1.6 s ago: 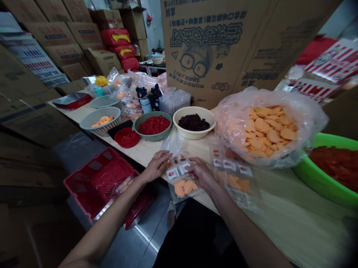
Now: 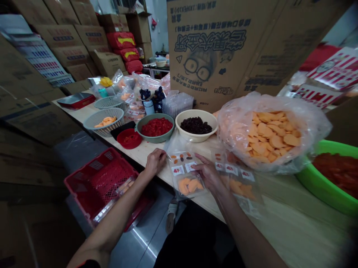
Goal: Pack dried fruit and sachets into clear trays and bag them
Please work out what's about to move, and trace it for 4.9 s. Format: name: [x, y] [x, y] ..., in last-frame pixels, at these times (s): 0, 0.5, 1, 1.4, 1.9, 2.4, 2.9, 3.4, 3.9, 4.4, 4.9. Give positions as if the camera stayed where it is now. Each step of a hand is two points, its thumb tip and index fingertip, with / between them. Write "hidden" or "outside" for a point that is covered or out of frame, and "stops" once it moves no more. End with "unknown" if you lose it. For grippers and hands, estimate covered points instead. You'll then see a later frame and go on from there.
clear tray filled with dried fruit and sachets: [186, 175] [187, 177] [190, 178] [187, 176] [186, 177] [184, 176] [184, 179] [185, 181] [196, 191] [201, 193] [213, 210]
left hand: [165, 155]/[166, 155] [171, 153]/[173, 151] [174, 152]/[176, 147] [169, 153]/[170, 153] [167, 160]/[170, 157] [166, 154]/[167, 153] [168, 152]/[165, 158] [175, 155]/[173, 158] [180, 165]/[178, 166] [180, 166]/[185, 157] [185, 165]/[187, 156]
right hand: [192, 168]/[194, 154] [193, 169]/[194, 155] [196, 168]/[195, 155] [196, 167]/[197, 153] [197, 170]/[199, 154] [194, 167]/[195, 155] [193, 171]/[192, 159] [192, 174]/[187, 164] [201, 177]/[202, 159] [206, 179]/[206, 162] [214, 190]/[208, 172]

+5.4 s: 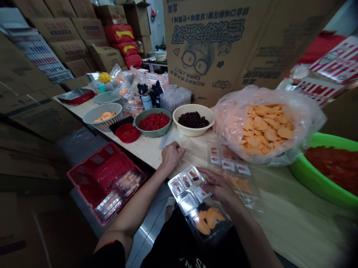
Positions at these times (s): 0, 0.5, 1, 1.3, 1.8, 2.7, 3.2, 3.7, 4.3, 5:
clear tray filled with dried fruit and sachets: [199, 203] [198, 203] [197, 206] [190, 198] [185, 186] [190, 205] [187, 185] [196, 180] [190, 183] [195, 176]
clear plastic packaging bag: [177, 140] [176, 146] [177, 147] [178, 148] [178, 146] [180, 155] [179, 152] [182, 152] [181, 153] [183, 151]
left hand: [181, 148]/[180, 150] [169, 155]/[175, 156] [168, 159]/[173, 152] [171, 156]/[176, 152] [172, 158]/[173, 149] [166, 162]/[172, 161] [170, 163]/[177, 152] [168, 166]/[181, 159] [163, 165]/[175, 152] [164, 165]/[178, 154]
right hand: [200, 186]/[195, 169] [202, 184]/[197, 168] [200, 184]/[193, 168] [192, 178]/[184, 165] [186, 170]/[180, 165] [189, 185]/[183, 179] [188, 170]/[182, 167] [197, 167]/[193, 166] [193, 169]/[189, 160] [196, 164]/[190, 159]

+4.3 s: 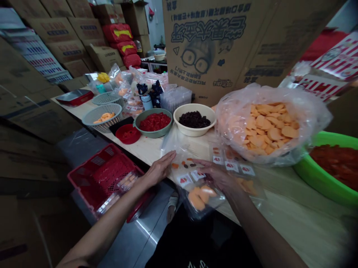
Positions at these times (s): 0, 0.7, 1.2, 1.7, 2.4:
clear tray filled with dried fruit and sachets: [193, 185] [198, 177] [188, 176] [181, 166] [186, 164]
clear plastic packaging bag: [182, 154] [185, 152] [184, 157] [179, 157] [186, 162]
left hand: [165, 166]/[177, 153] [166, 166]/[180, 155] [175, 179]/[185, 162] [189, 193]/[187, 176] [181, 185]/[184, 182]
right hand: [195, 171]/[191, 161] [198, 165]/[192, 160] [195, 163]/[195, 158] [184, 162]/[181, 157] [184, 196]/[179, 191]

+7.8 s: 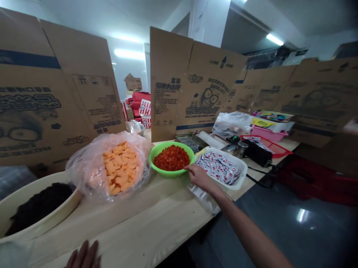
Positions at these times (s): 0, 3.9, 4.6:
right hand: [189, 171]/[181, 169] [89, 266]/[86, 252] [128, 234]/[137, 207]

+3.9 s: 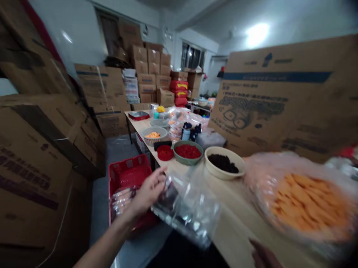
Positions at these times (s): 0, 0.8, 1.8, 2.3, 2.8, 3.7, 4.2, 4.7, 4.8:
stack of empty clear trays: [186, 207] [267, 253] [265, 262] outside outside outside outside [268, 257] [276, 264]
empty clear tray: hidden hidden hidden hidden outside [252, 239] [255, 249] hidden hidden
left hand: [174, 190]/[176, 179] outside [268, 267]/[260, 264] outside outside [240, 221]/[229, 223] outside [272, 259]/[265, 255] [274, 261]/[269, 260]
right hand: [244, 237]/[239, 222] outside/[292, 262] unknown

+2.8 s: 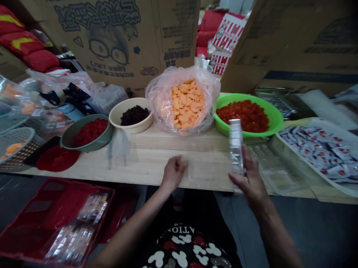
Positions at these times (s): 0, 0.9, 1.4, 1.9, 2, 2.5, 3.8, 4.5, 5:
stack of empty clear trays: [237, 153] [192, 155] [203, 157] [169, 169] [175, 168] [183, 167] hidden hidden hidden
empty clear tray: [199, 165] [166, 161] [176, 160] hidden hidden hidden [187, 162] [188, 163] [190, 159]
empty clear tray: hidden hidden hidden hidden hidden hidden [222, 165] [215, 159] [225, 160]
left hand: [191, 163]/[186, 163] [151, 159]/[149, 167] [186, 177]/[187, 166] [169, 170]/[172, 166] [170, 169]/[175, 166] [186, 170]/[185, 166] [159, 164]/[154, 151] [183, 183]/[182, 169] [179, 120]/[185, 117]
right hand: [223, 175]/[235, 147] [190, 163]/[184, 148] [200, 167]/[202, 148] [169, 190]/[174, 155] [171, 190]/[176, 155] [179, 192]/[185, 154] [244, 139]/[246, 132] [207, 160]/[206, 150] [195, 109]/[195, 103]

